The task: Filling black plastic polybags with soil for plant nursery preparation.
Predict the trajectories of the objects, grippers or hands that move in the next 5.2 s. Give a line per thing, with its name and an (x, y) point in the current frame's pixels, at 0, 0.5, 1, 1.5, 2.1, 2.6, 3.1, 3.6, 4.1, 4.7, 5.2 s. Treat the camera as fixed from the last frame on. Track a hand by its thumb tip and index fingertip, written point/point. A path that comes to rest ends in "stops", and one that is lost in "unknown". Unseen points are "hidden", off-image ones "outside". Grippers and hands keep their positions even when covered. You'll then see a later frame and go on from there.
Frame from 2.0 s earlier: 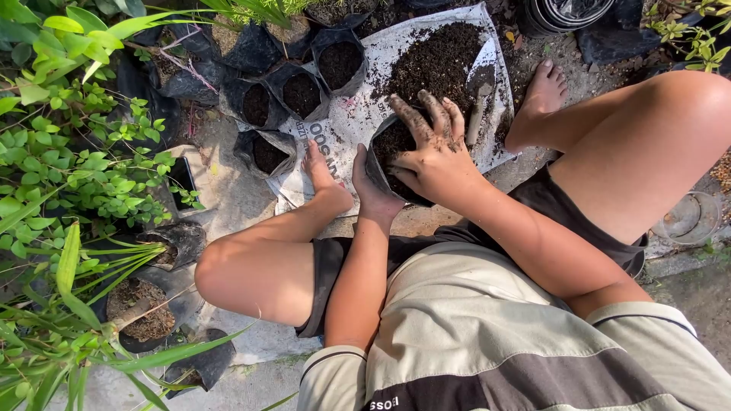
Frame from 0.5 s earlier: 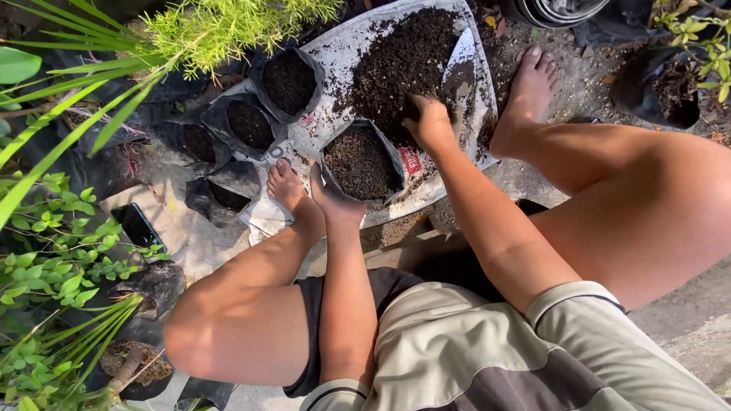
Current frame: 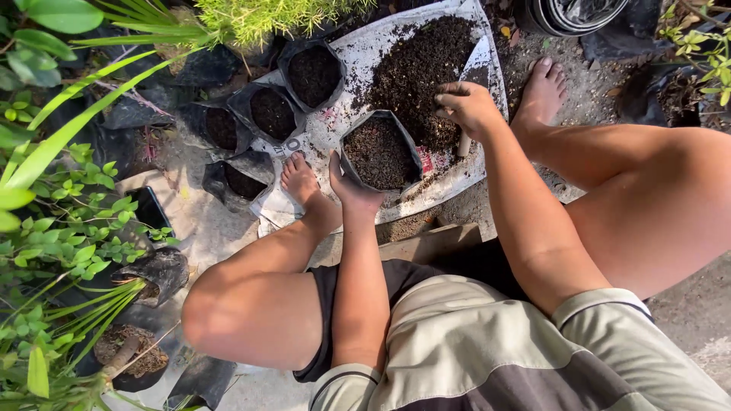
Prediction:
black polybag with soil: (379, 153) (414, 174) (419, 189) (417, 173) (413, 182) (422, 190) (430, 205) (405, 190) (399, 223) (417, 200) (417, 228)
left hand: (334, 148)/(355, 136) (359, 171)/(379, 157) (361, 180)/(393, 168) (356, 164)/(383, 144) (360, 165)/(383, 156) (366, 174)/(386, 165) (373, 176)/(401, 166) (352, 168)/(374, 148) (329, 182)/(380, 150) (356, 174)/(408, 159) (344, 193)/(398, 222)
right hand: (439, 97)/(440, 88) (457, 189)/(439, 167) (436, 209)/(411, 193) (425, 220)/(414, 206) (384, 208)/(391, 226) (393, 215)/(405, 235) (397, 201)/(410, 230) (437, 187)/(437, 182) (433, 216)/(431, 210) (415, 261)/(413, 239) (387, 257)/(408, 274)

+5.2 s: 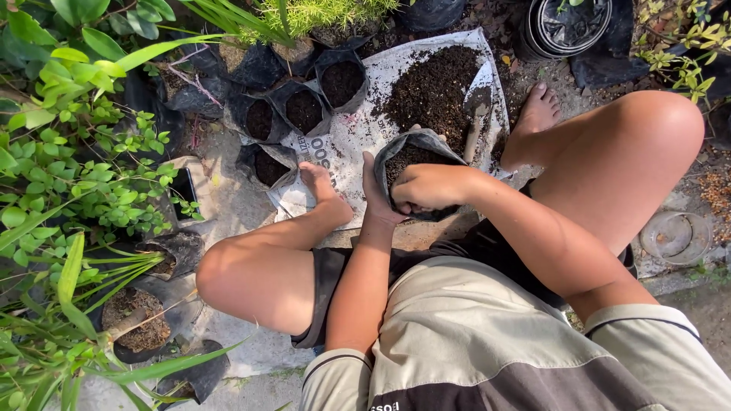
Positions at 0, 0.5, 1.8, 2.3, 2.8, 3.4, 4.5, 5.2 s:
black polybag with soil: (418, 174) (417, 170) (420, 179) (413, 170) (417, 174) (421, 172) (407, 164) (411, 155)
left hand: (355, 147)/(401, 174) (354, 146)/(398, 156) (370, 157)/(404, 146) (348, 150)/(406, 136) (358, 152)/(404, 133) (361, 134)/(395, 165) (339, 152)/(380, 125) (364, 143)/(388, 137)
right hand: (391, 195)/(410, 213) (385, 158)/(399, 181) (409, 140)/(409, 134) (405, 200)/(409, 216) (387, 195)/(401, 214) (389, 148)/(397, 173) (433, 123)/(433, 121) (413, 167)/(406, 186)

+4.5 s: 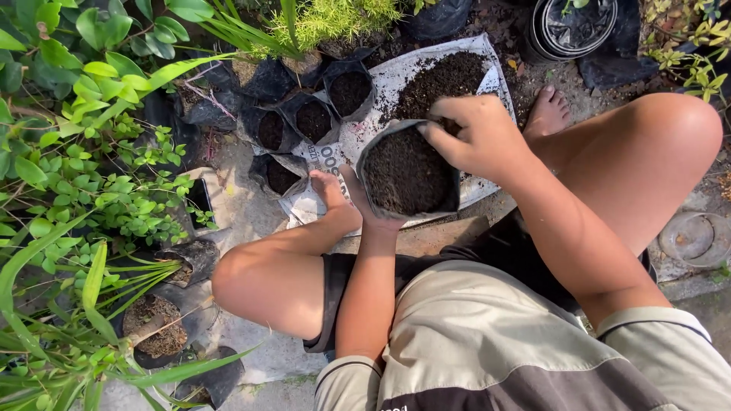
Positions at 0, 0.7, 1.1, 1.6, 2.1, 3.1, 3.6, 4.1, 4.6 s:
black polybag with soil: (409, 170) (413, 161) (425, 165) (425, 163) (422, 160) (428, 191) (424, 188) (429, 192) (405, 174)
left hand: (343, 160)/(383, 133) (367, 151)/(391, 144) (374, 135)/(402, 153) (381, 152)/(401, 141) (374, 147)/(398, 140) (377, 168)/(415, 156) (364, 152)/(416, 156) (381, 164)/(421, 150) (354, 164)/(384, 150)
right hand: (432, 129)/(433, 127) (415, 172)/(408, 191) (395, 169)/(408, 191) (409, 142)/(415, 156) (411, 153)/(417, 167) (421, 157)/(424, 149) (395, 213)/(416, 234) (393, 178)/(406, 197) (416, 147)/(419, 157)

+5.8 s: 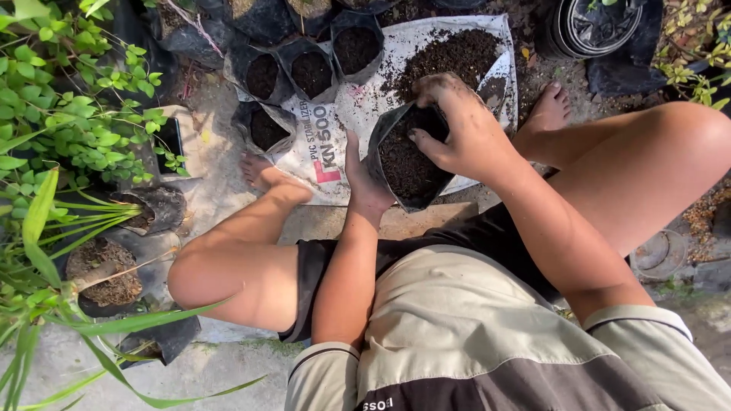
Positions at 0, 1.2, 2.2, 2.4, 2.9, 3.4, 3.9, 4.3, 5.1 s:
black polybag with soil: (411, 156) (410, 169) (388, 138) (378, 140) (378, 147) (383, 152) (385, 152) (382, 147) (379, 141)
left hand: (348, 134)/(392, 125) (346, 149)/(394, 139) (345, 120)/(371, 125) (341, 127)/(357, 133) (343, 142)/(344, 148) (354, 152)/(354, 159) (363, 158)/(358, 159) (354, 157)/(353, 154) (350, 147)/(351, 144)
right hand: (423, 135)/(424, 106) (406, 150)/(413, 134) (406, 111)/(404, 106) (403, 121)/(402, 116) (398, 143)/(400, 134) (406, 137)/(407, 133) (403, 146)/(403, 139) (407, 139)/(406, 134) (404, 133)/(402, 123)

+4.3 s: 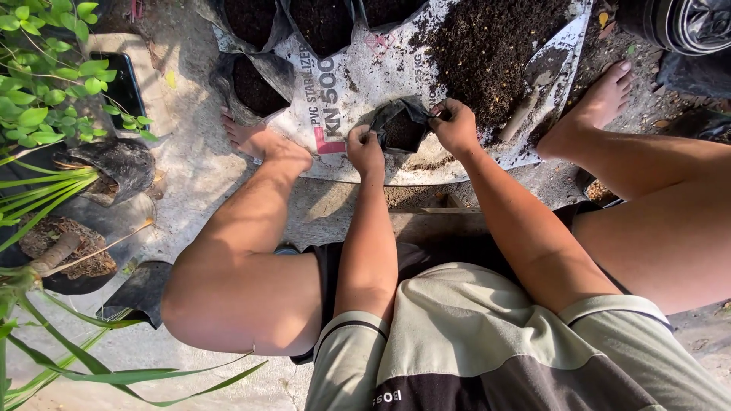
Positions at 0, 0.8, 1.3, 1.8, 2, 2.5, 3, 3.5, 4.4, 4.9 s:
left hand: (368, 131)/(367, 127) (367, 123)/(368, 118) (390, 142)/(364, 143) (385, 138)/(356, 137) (380, 137)/(366, 136) (374, 138)/(367, 131) (367, 135)/(374, 130) (378, 143)/(360, 134) (373, 141)/(360, 132) (384, 130)/(364, 124)
right hand: (433, 122)/(433, 116) (431, 116)/(432, 104) (427, 128)/(428, 117) (421, 136)/(426, 117) (428, 129)/(426, 120) (424, 128)/(426, 121) (422, 125)/(423, 120) (421, 114)/(423, 110) (424, 118)/(434, 115) (436, 113)/(447, 105)

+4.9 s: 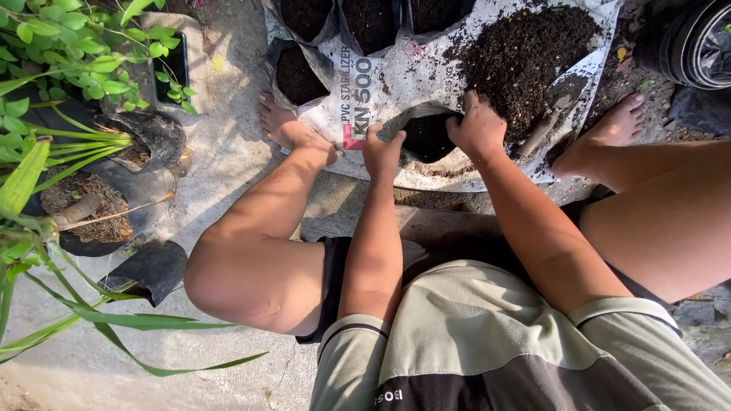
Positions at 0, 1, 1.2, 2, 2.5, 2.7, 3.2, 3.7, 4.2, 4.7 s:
black polybag with soil: (425, 134) (380, 108) (360, 90) stops
left hand: (403, 134)/(384, 128) (349, 119)/(344, 106) (334, 104)/(330, 95) (501, 74)/(511, 87) (513, 74)/(505, 55) (511, 51)/(542, 68) (484, 74)/(492, 84) (508, 95)/(520, 56) (540, 94)/(527, 43) (500, 56)/(481, 28)
right hand: (455, 120)/(466, 113) (411, 106)/(417, 110) (403, 99)/(402, 103) (540, 65)/(516, 93) (594, 77)/(553, 42) (577, 85)/(565, 52) (624, 70)/(592, 47) (554, 82)/(536, 52) (505, 99)/(534, 60) (482, 125)/(484, 101)

